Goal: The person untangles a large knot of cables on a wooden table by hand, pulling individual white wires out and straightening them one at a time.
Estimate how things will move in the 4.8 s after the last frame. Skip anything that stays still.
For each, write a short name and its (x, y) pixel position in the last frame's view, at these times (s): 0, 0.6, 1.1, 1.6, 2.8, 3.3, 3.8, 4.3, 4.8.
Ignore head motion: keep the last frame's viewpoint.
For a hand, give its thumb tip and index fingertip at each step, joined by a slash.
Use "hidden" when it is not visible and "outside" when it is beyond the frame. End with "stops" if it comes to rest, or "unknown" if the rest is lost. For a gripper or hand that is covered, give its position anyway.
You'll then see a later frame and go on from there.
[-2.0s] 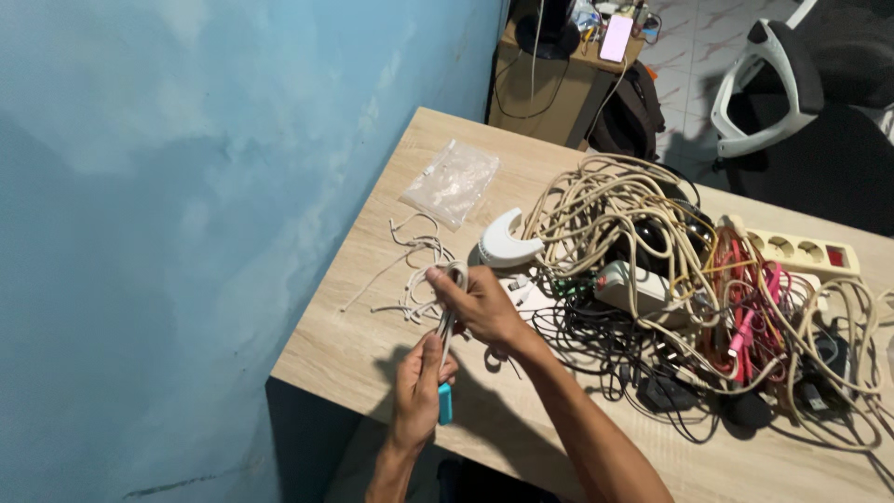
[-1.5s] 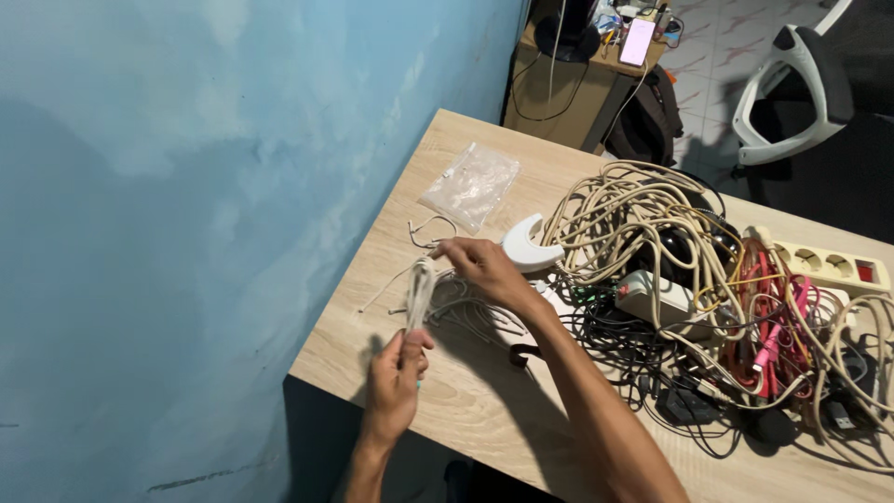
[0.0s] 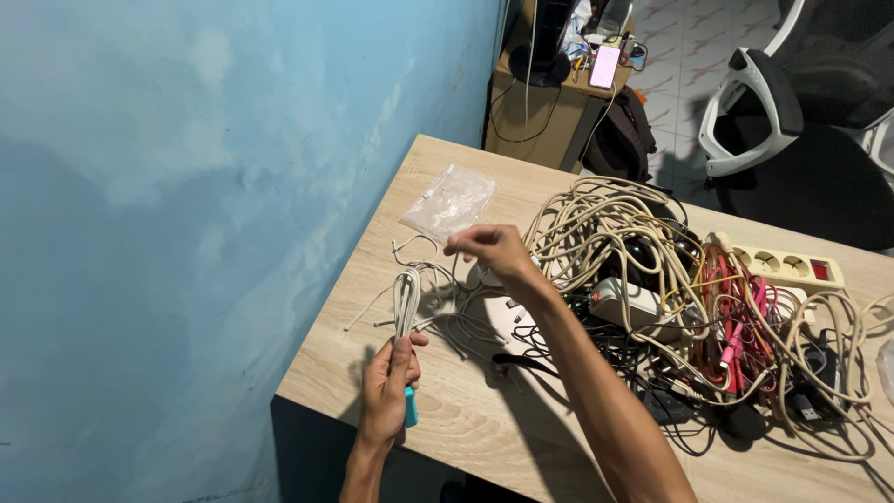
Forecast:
coiled white cable with blue adapter: (404, 330) (444, 330) (619, 387) (697, 433) (708, 444) (714, 447) outside (731, 454) (736, 480)
short white string: (454, 272) (472, 300) (619, 405) (677, 431) (703, 466) (739, 480) outside (741, 471) (747, 480)
left hand: (403, 341)/(428, 345) (442, 346)/(464, 356) (609, 406)/(607, 431) (688, 446)/(675, 454) (700, 435)/(688, 424) (704, 439)/(692, 428) outside (721, 451)/(709, 438) (734, 486)/(729, 469)
right hand: (453, 241)/(452, 248) (485, 295)/(481, 306) (606, 392)/(600, 402) (694, 440)/(674, 430) (696, 477)/(684, 460) outside (784, 482)/(776, 475) outside/(766, 500) (757, 474)/(757, 473)

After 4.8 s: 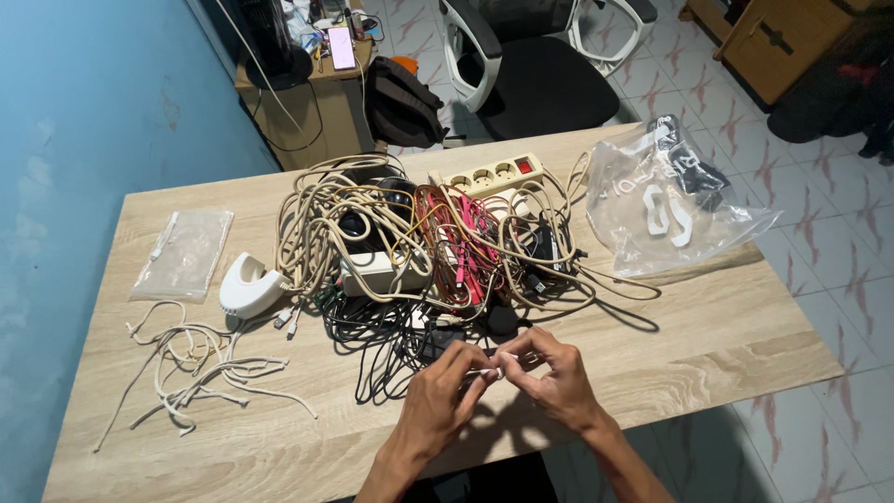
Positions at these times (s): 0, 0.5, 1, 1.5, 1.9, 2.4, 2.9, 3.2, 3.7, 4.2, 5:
coiled white cable with blue adapter: (492, 372) (498, 368) (504, 372) (506, 371) (510, 378) (517, 379) (520, 388) (520, 380) (520, 388) (514, 393) (514, 406)
short white string: (499, 367) (508, 358) (509, 360) (504, 364) (517, 371) (524, 373) (526, 369) (527, 365) (528, 376) (523, 377) (529, 396)
left hand: (490, 378)/(485, 366) (500, 365)/(500, 360) (504, 369)/(505, 358) (506, 365)/(485, 352) (514, 368)/(496, 357) (517, 367)/(515, 350) (525, 369)/(531, 362) (515, 359)/(517, 357) (499, 364)/(500, 357) (475, 447)/(465, 373) (465, 439)/(467, 386)
right hand: (503, 358)/(504, 357) (514, 352)/(515, 350) (513, 363)/(509, 351) (513, 378)/(507, 361) (522, 371)/(519, 367) (528, 379)/(534, 363) (535, 388)/(531, 371) (538, 379)/(539, 368) (545, 384)/(546, 385) (545, 391)/(524, 368) (541, 401)/(533, 382)

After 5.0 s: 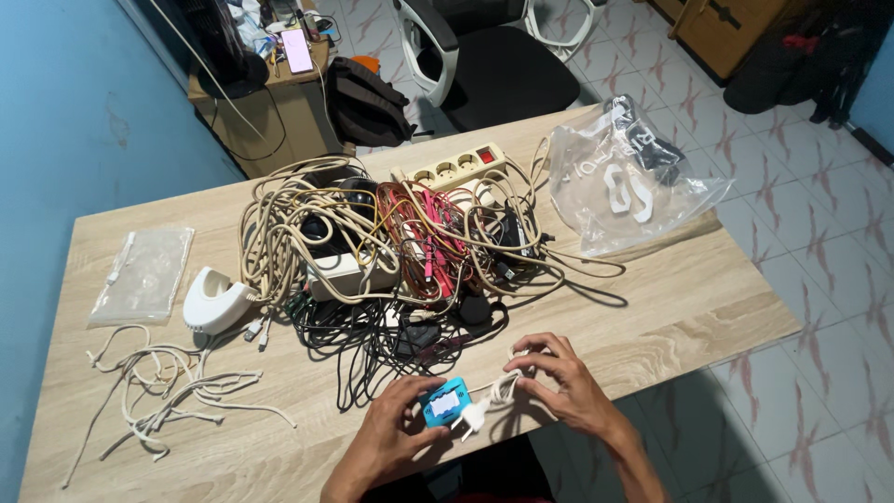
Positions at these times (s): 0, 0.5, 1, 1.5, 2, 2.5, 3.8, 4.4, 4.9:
coiled white cable with blue adapter: (492, 395) (487, 394) (470, 359) (417, 335) (439, 348) (573, 330) (712, 301) (662, 236) (651, 216)
short white string: (506, 384) (505, 386) (493, 366) (438, 328) (467, 340) (591, 322) (711, 278) hidden hidden
left hand: (446, 434)/(444, 381) (473, 440)/(448, 371) (411, 365)/(418, 348) (359, 367)/(356, 334) (390, 368)/(380, 334) (510, 321)/(513, 323) (613, 237)/(610, 238) (598, 240)/(626, 202) (611, 239)/(631, 205)
right hand: (518, 388)/(509, 370) (503, 396)/(499, 375) (516, 344)/(482, 353) (504, 311)/(461, 296) (504, 320)/(486, 297) (628, 294)/(616, 265) (730, 312)/(712, 290) (673, 230)/(657, 222) (625, 232)/(670, 206)

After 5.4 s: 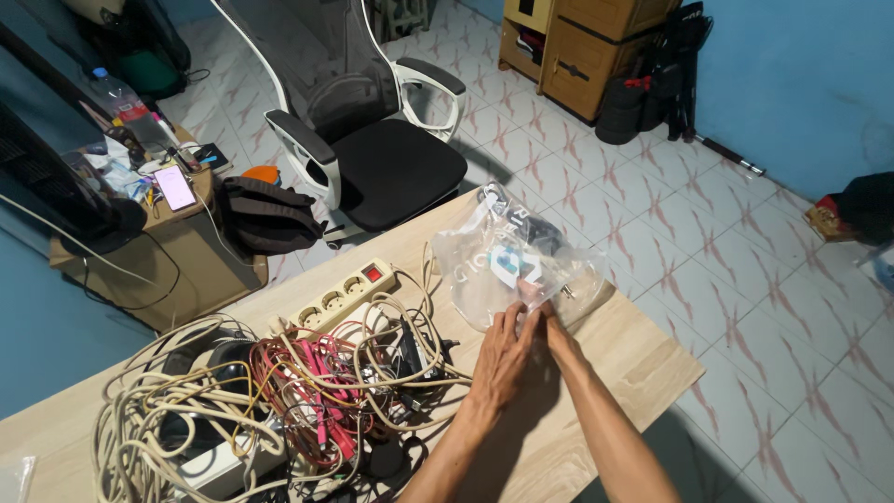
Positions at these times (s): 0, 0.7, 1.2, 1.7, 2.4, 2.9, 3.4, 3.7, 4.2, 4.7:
coiled white cable with blue adapter: (520, 274) (497, 264) (490, 262) (485, 257) (480, 257) (476, 246) stops
left hand: (523, 353)/(534, 306) (540, 375)/(545, 319) (542, 377)/(553, 321) (539, 361)/(552, 336) (483, 306)/(450, 273) (493, 312)/(453, 272) (493, 311)/(453, 271) (492, 310)/(451, 270) (482, 302)/(454, 265) (480, 320)/(432, 262)
right hand: (527, 281)/(525, 281) (517, 276)/(513, 255) (510, 275)/(505, 254) (505, 274)/(501, 253) (504, 274)/(495, 256) (499, 267)/(491, 233) (508, 272)/(502, 244) (508, 268)/(503, 242) (529, 334)/(532, 315) (482, 307)/(479, 284)

